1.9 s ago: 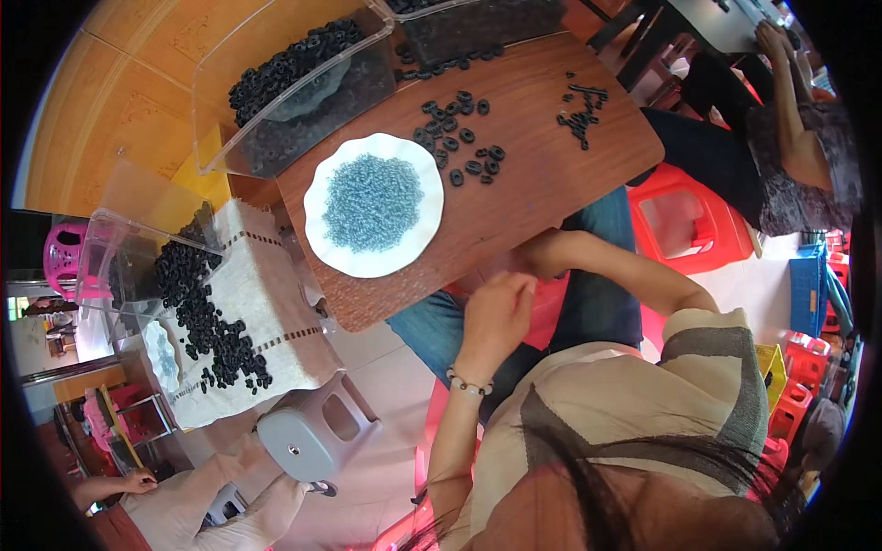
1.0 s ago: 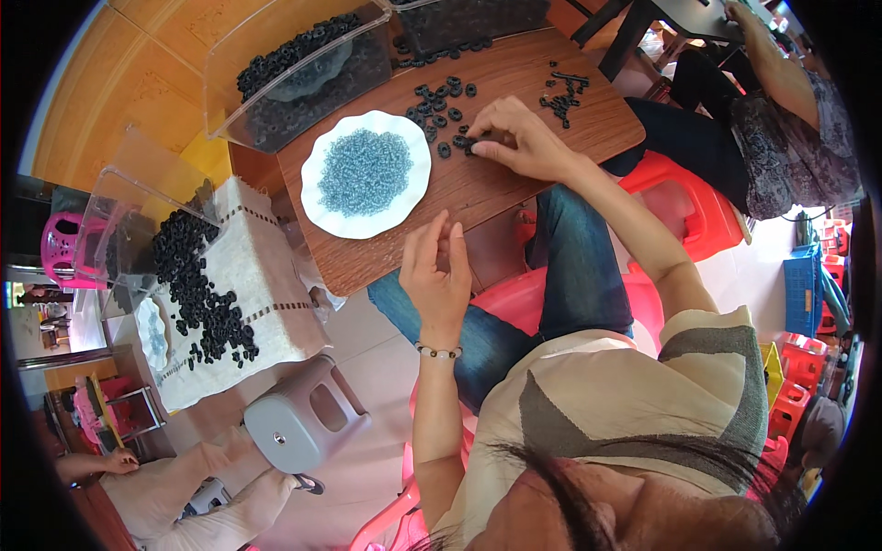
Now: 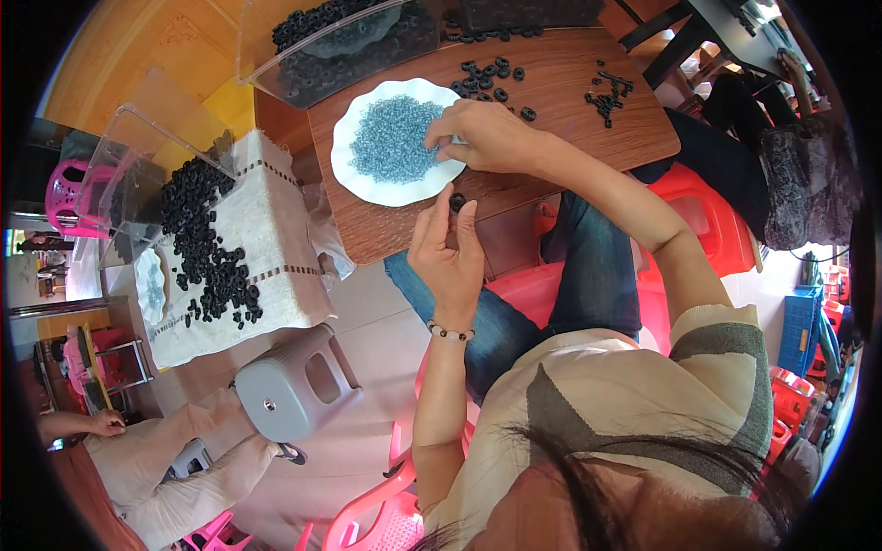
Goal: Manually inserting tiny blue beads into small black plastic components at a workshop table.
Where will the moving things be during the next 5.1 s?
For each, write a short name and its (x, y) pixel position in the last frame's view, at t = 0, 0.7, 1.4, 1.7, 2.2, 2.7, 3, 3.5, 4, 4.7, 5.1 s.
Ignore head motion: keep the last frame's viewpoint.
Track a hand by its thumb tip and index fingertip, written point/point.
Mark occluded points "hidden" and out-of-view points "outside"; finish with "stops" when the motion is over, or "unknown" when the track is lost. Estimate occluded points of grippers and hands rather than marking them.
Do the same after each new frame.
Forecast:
black plastic ring: (458, 201) (434, 198) (414, 175) (405, 165) (392, 150) (413, 164) (427, 174) (453, 193) (490, 214) (511, 232) (511, 219)
left hand: (467, 205)/(449, 184) (444, 199)/(433, 181) (400, 136)/(405, 143) (384, 130)/(390, 143) (409, 129)/(410, 136) (388, 128)/(399, 147) (390, 123)/(407, 118) (390, 184)/(458, 142) (430, 198)/(495, 168) (519, 241)/(516, 218) (520, 228)/(515, 205)
right hand: (443, 153)/(435, 142) (429, 142)/(427, 136) (399, 123)/(395, 124) (403, 124)/(393, 119) (413, 119)/(404, 114) (408, 128)/(405, 112) (415, 115)/(415, 113) (476, 182)/(476, 172) (506, 224)/(497, 212) (531, 203)/(518, 193) (509, 105)/(511, 101)

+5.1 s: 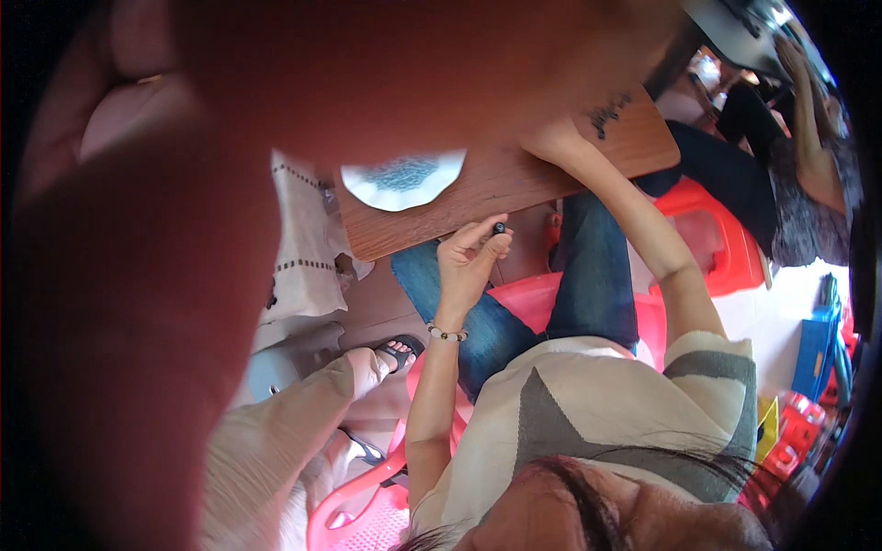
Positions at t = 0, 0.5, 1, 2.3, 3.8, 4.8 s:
black plastic ring: (499, 229) (504, 217) hidden (501, 217) (509, 218) (519, 227)
small black plastic insert: (505, 126) (507, 126) hidden (507, 214) (522, 211) hidden
left hand: (508, 238)/(504, 216) (514, 227)/(510, 206) (507, 221)/(502, 199) (491, 226)/(497, 201) (518, 231)/(511, 203) (514, 240)/(516, 217)
right hand: (507, 121)/(509, 117) (511, 132)/(509, 121) (518, 198)/(507, 189) (516, 216)/(515, 210) (531, 207)/(519, 199) (529, 227)/(530, 223)

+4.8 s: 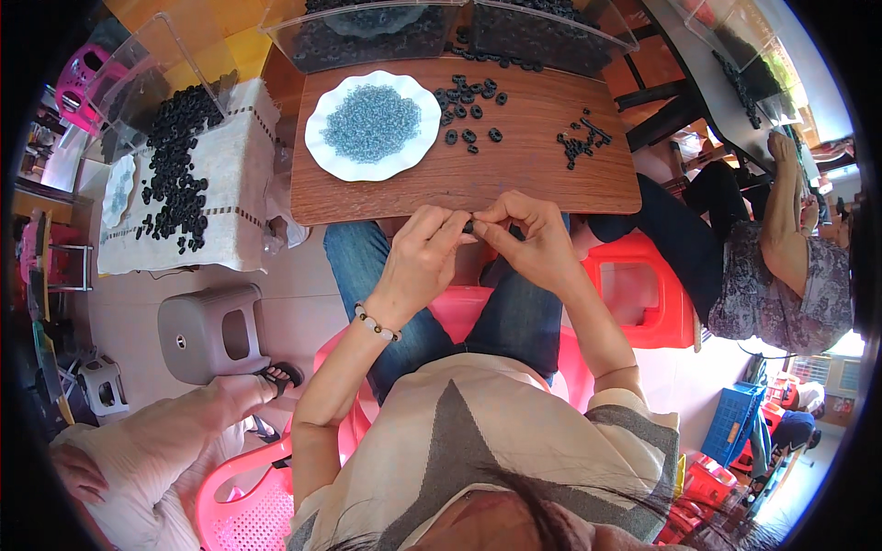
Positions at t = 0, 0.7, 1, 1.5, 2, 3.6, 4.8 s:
black plastic ring: (469, 226) (481, 238) (486, 243) (477, 219) hidden hidden hidden
black plastic ring: (495, 135) (495, 135) (495, 135) (495, 135) (495, 135) (432, 199) (407, 178)
left hand: (460, 238)/(469, 215) (468, 248)/(483, 220) (469, 255)/(488, 229) (472, 235)/(472, 208) (460, 205)/(454, 191) (429, 193)/(437, 186) (409, 183)/(411, 168)
right hand: (479, 228)/(481, 225) (504, 227)/(459, 229) (507, 234)/(467, 238) (501, 199)/(464, 213) (498, 116)/(506, 116) (448, 180)/(439, 162) (426, 132)/(425, 128)

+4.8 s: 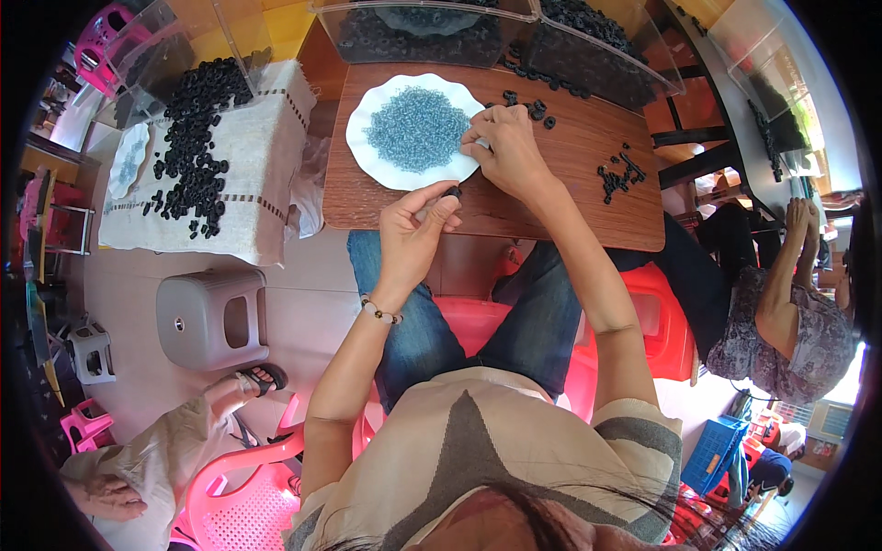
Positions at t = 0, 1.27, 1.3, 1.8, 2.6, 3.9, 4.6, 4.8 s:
black plastic ring: (452, 193) (465, 197) (466, 200) (482, 216) (474, 210) (496, 229) (506, 244) (513, 248)
small black plastic insert: hidden hidden hidden hidden (494, 131) (506, 229) hidden hidden
left hand: (456, 200)/(457, 183) (463, 205)/(468, 184) (465, 207)/(469, 185) (484, 225)/(489, 203) (477, 219)/(483, 202) (495, 238)/(501, 214) (490, 248)/(509, 231) (499, 257)/(518, 238)
right hand: (472, 145)/(471, 141) (481, 193)/(485, 195) (481, 194)/(487, 195) (497, 200)/(496, 200) (507, 128)/(498, 122) (515, 234)/(512, 225) (520, 244)/(521, 242) (523, 249)/(512, 223)

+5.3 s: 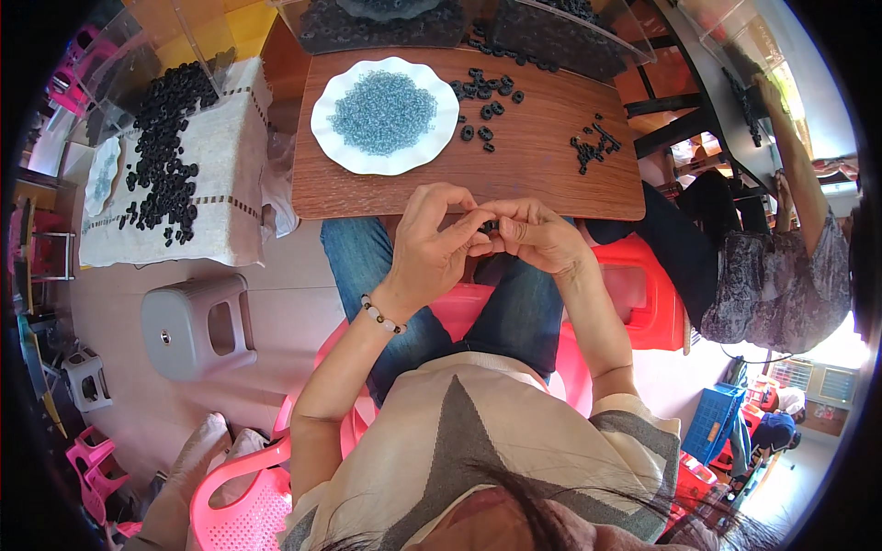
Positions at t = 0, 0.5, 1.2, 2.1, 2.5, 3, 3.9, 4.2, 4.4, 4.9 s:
black plastic ring: (488, 226) (473, 209) hidden hidden hidden hidden hidden hidden hidden hidden
black plastic ring: (485, 134) (485, 134) (485, 134) (487, 128) (452, 183) (423, 178) (399, 162) (394, 161) (405, 166) (424, 174)
left hand: (474, 234)/(489, 212) (475, 226)/(474, 197) (455, 205)/(453, 204) (452, 200)/(450, 191) (458, 200)/(453, 169) (427, 180)/(433, 171) (403, 168)/(408, 147) (398, 169)/(404, 146) (411, 173)/(416, 150) (427, 182)/(432, 158)
right hand: (506, 219)/(465, 213) (491, 199)/(480, 190) outside (490, 133)/(493, 126) (464, 187)/(460, 179) (480, 135)/(480, 126) (410, 103)/(412, 102) (411, 112)/(407, 113) (432, 139)/(426, 145) (440, 164)/(440, 164)

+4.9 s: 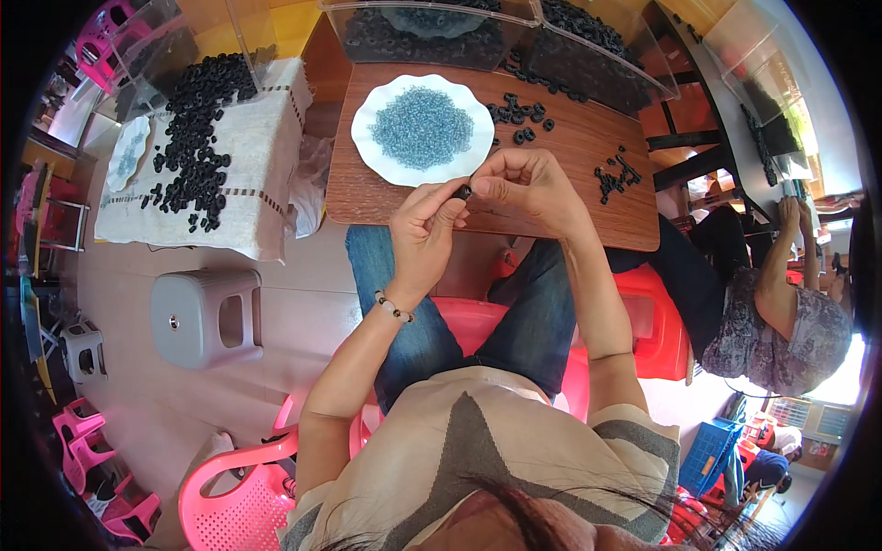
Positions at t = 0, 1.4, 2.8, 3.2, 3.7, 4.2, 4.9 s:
black plastic ring: (463, 191) (479, 205) (496, 219) (492, 222) (505, 231) (515, 242) (500, 224)
small black plastic insert: hidden (518, 171) (502, 218) hidden hidden hidden hidden
left hand: (461, 199)/(467, 177) (480, 217)/(481, 193) (487, 226)/(495, 203) (474, 230)/(490, 209) (485, 236)/(501, 217) (495, 245)/(509, 224) (492, 238)/(495, 213)
right hand: (476, 183)/(474, 183) (528, 169)/(526, 157) (512, 220)/(508, 213) (503, 222)/(505, 218) (515, 229)/(514, 231) (525, 233)/(492, 231) (508, 220)/(499, 210)

